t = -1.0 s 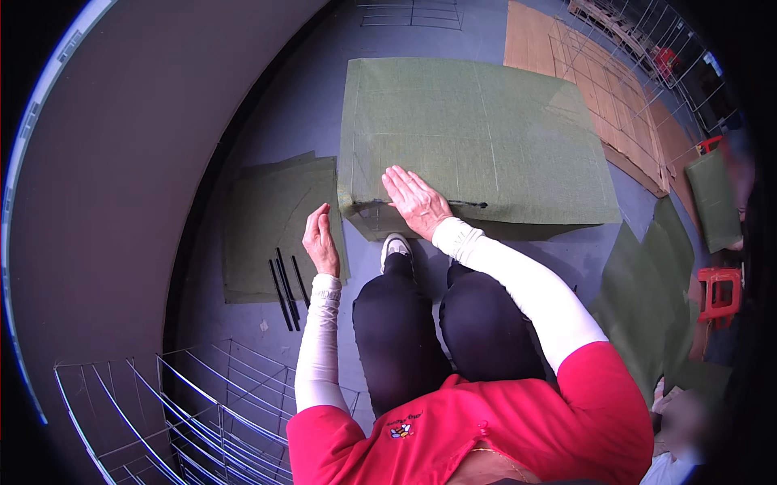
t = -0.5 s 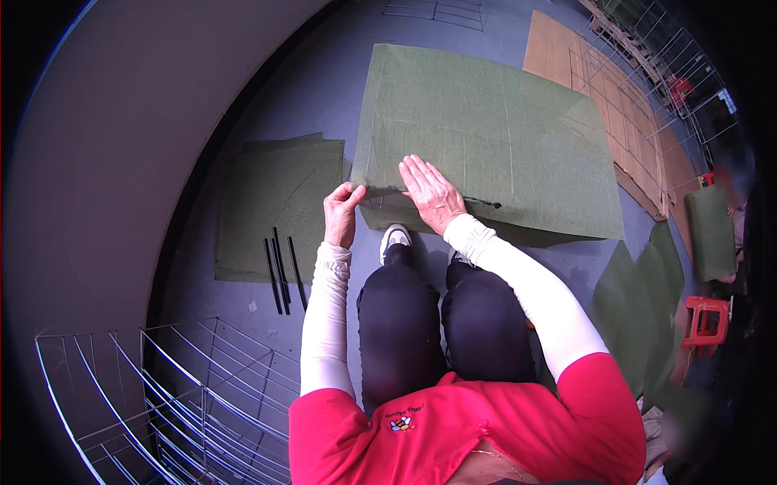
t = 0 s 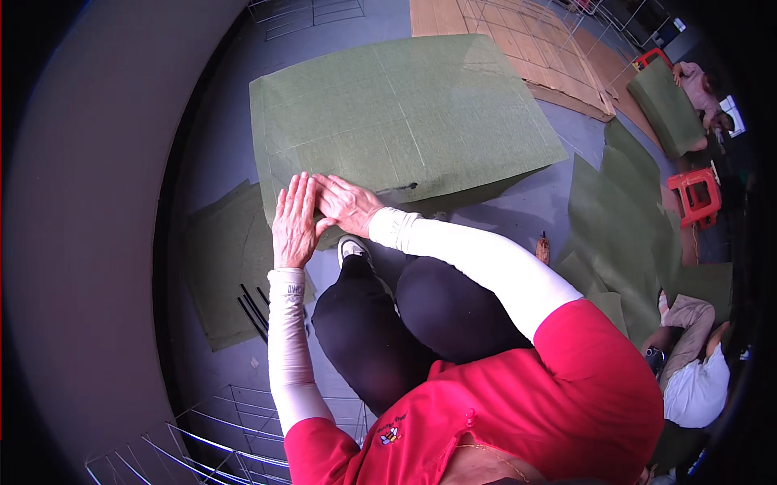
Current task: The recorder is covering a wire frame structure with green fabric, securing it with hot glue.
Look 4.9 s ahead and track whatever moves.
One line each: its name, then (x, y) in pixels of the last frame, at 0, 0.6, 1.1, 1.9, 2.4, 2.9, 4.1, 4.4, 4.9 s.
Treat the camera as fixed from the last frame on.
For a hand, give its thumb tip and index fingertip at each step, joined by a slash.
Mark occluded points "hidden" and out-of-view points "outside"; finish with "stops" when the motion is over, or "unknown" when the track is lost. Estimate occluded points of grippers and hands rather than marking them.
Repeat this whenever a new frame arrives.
large green fabric sheet: (395, 118) (397, 120) (399, 119) (399, 119) (400, 116) (403, 118) (417, 112) (413, 116) (401, 115)
left hand: (339, 218)/(312, 178) (328, 212)/(311, 181) (325, 210)/(310, 180) (316, 207)/(319, 180) (315, 210)/(314, 182) (393, 193)/(381, 161) (369, 189)/(367, 159) (372, 191)/(369, 160) (364, 186)/(359, 156)
right hand: (326, 215)/(313, 188) (330, 211)/(320, 187) (370, 201)/(359, 166) (375, 198)/(364, 167) (408, 189)/(402, 161) (405, 191)/(397, 157) (532, 139)/(547, 131) (534, 149)/(528, 146) (531, 170)/(527, 164)

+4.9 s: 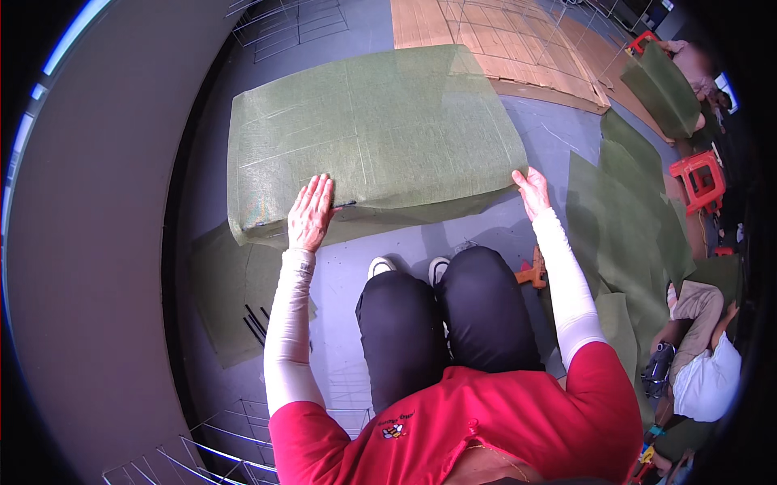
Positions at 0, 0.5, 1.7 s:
large green fabric sheet: (370, 131) (359, 132) (388, 127)
left hand: (339, 206)/(331, 178) (281, 214)/(256, 193) (374, 196)/(373, 166)
right hand: (514, 173)/(510, 166) (521, 170)/(517, 163) (493, 169)/(491, 164)

